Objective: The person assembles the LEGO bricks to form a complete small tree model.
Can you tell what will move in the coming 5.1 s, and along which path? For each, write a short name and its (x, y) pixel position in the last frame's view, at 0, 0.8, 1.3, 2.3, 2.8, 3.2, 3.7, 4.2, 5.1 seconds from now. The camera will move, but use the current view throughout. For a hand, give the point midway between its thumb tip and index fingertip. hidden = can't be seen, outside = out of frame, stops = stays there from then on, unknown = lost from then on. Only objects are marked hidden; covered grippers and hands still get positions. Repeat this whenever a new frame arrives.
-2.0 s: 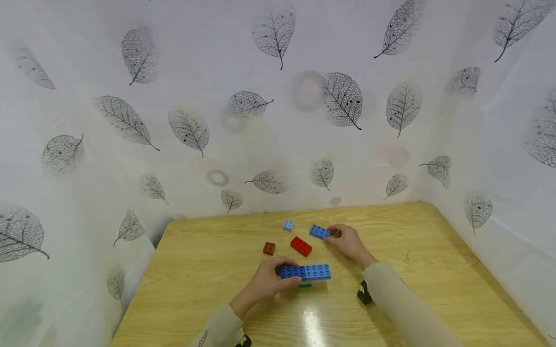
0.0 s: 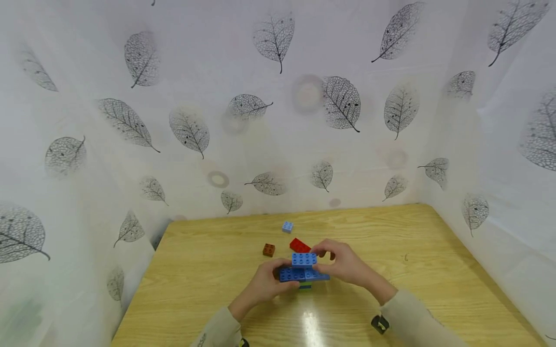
blue 2x4 LEGO brick: (304, 259) (300, 269) stops
right hand: (311, 262) (307, 271) (305, 272) (305, 272) (305, 272) (305, 272) (305, 272) (304, 246) (290, 225)

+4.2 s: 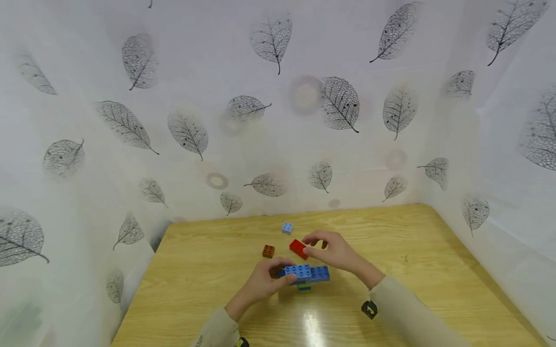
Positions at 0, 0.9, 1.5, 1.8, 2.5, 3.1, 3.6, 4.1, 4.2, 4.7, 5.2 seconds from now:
light blue 2x2 LEGO brick: (287, 227) (286, 227) (287, 227) (287, 228) (288, 228) (296, 235) (305, 246) (314, 259) (316, 262) (317, 268) (316, 269)
right hand: (303, 247) (290, 226) (290, 228) (289, 228) (291, 228) (298, 238) (308, 248) (318, 261) (319, 263) (319, 270) (316, 271)

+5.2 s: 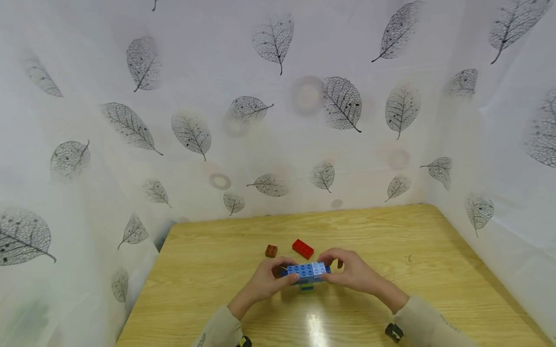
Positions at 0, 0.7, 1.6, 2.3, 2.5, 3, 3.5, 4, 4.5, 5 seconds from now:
right hand: (319, 270) (319, 274) (319, 271) (318, 252) (315, 247) (311, 245) (306, 249) (303, 252) (307, 249) (309, 249)

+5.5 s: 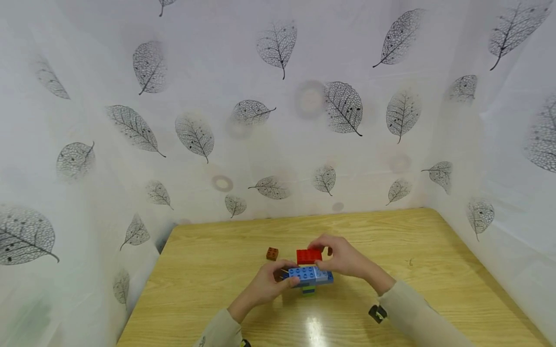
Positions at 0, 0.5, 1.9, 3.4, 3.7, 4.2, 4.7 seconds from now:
red 2x4 LEGO brick: (309, 256) (310, 266) (309, 270) stops
left hand: (299, 274) (298, 273) (301, 267) (305, 269) (304, 268) (303, 268) (276, 251)
right hand: (311, 259) (312, 267) (311, 272) stops

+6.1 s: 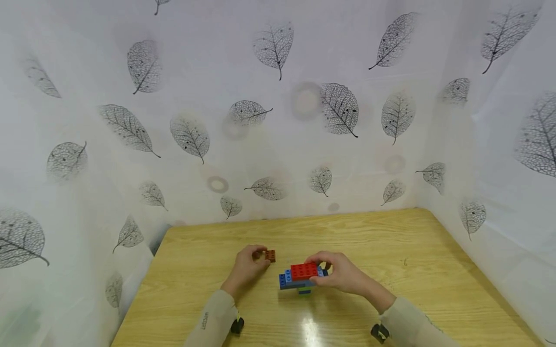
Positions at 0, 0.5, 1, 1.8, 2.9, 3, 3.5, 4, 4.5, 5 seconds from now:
LEGO tree base with blue top and green trunk: (303, 285) (304, 285) (303, 285) (303, 285) (303, 285) (304, 285) (304, 285) (305, 285) (300, 276) (298, 269)
blue 2x4 LEGO brick: (297, 281) (297, 281) (297, 281) hidden hidden hidden hidden (294, 278) (294, 268) (292, 258)
light blue 2x2 LEGO brick: (321, 273) (320, 272) (320, 272) (320, 272) hidden hidden hidden (321, 271) (314, 264) (308, 255)
red 2x4 LEGO brick: (304, 272) (304, 271) (304, 271) (306, 273) (305, 272) (306, 272) (306, 273) (304, 274) (298, 261) (295, 249)
brown 2x2 LEGO brick: (270, 255) (272, 253) (285, 253) (301, 264) (303, 266) (304, 266) (305, 267) (305, 267) (297, 252) (294, 242)
left hand: (267, 256) (271, 255) (284, 255) (301, 267) (303, 270) (303, 271) (303, 273) (305, 271) (297, 257) (292, 245)
right hand: (307, 273) (307, 273) (306, 273) (307, 272) (307, 267) (307, 267) (308, 268) (308, 269) (308, 263) (304, 256)

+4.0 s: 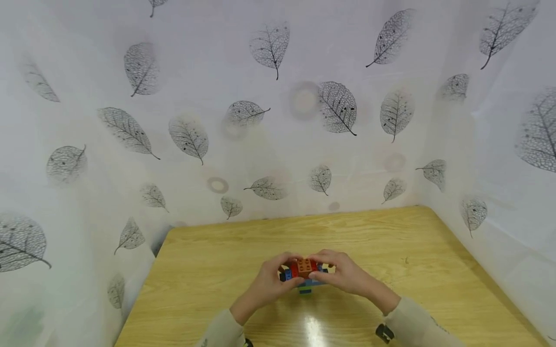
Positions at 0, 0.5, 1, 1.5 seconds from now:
LEGO tree base with blue top and green trunk: (305, 284) (300, 275) (298, 268) (297, 262)
blue 2x4 LEGO brick: (294, 278) (294, 268) (292, 257) (290, 251)
light blue 2x2 LEGO brick: (321, 270) (313, 263) (307, 254) (306, 250)
red 2x4 LEGO brick: (304, 274) (298, 260) (295, 249) (295, 244)
brown 2x2 LEGO brick: (304, 266) (297, 251) (293, 241) (294, 238)
left hand: (304, 270) (296, 256) (291, 245) (289, 250)
right hand: (307, 268) (308, 262) (304, 255) (303, 250)

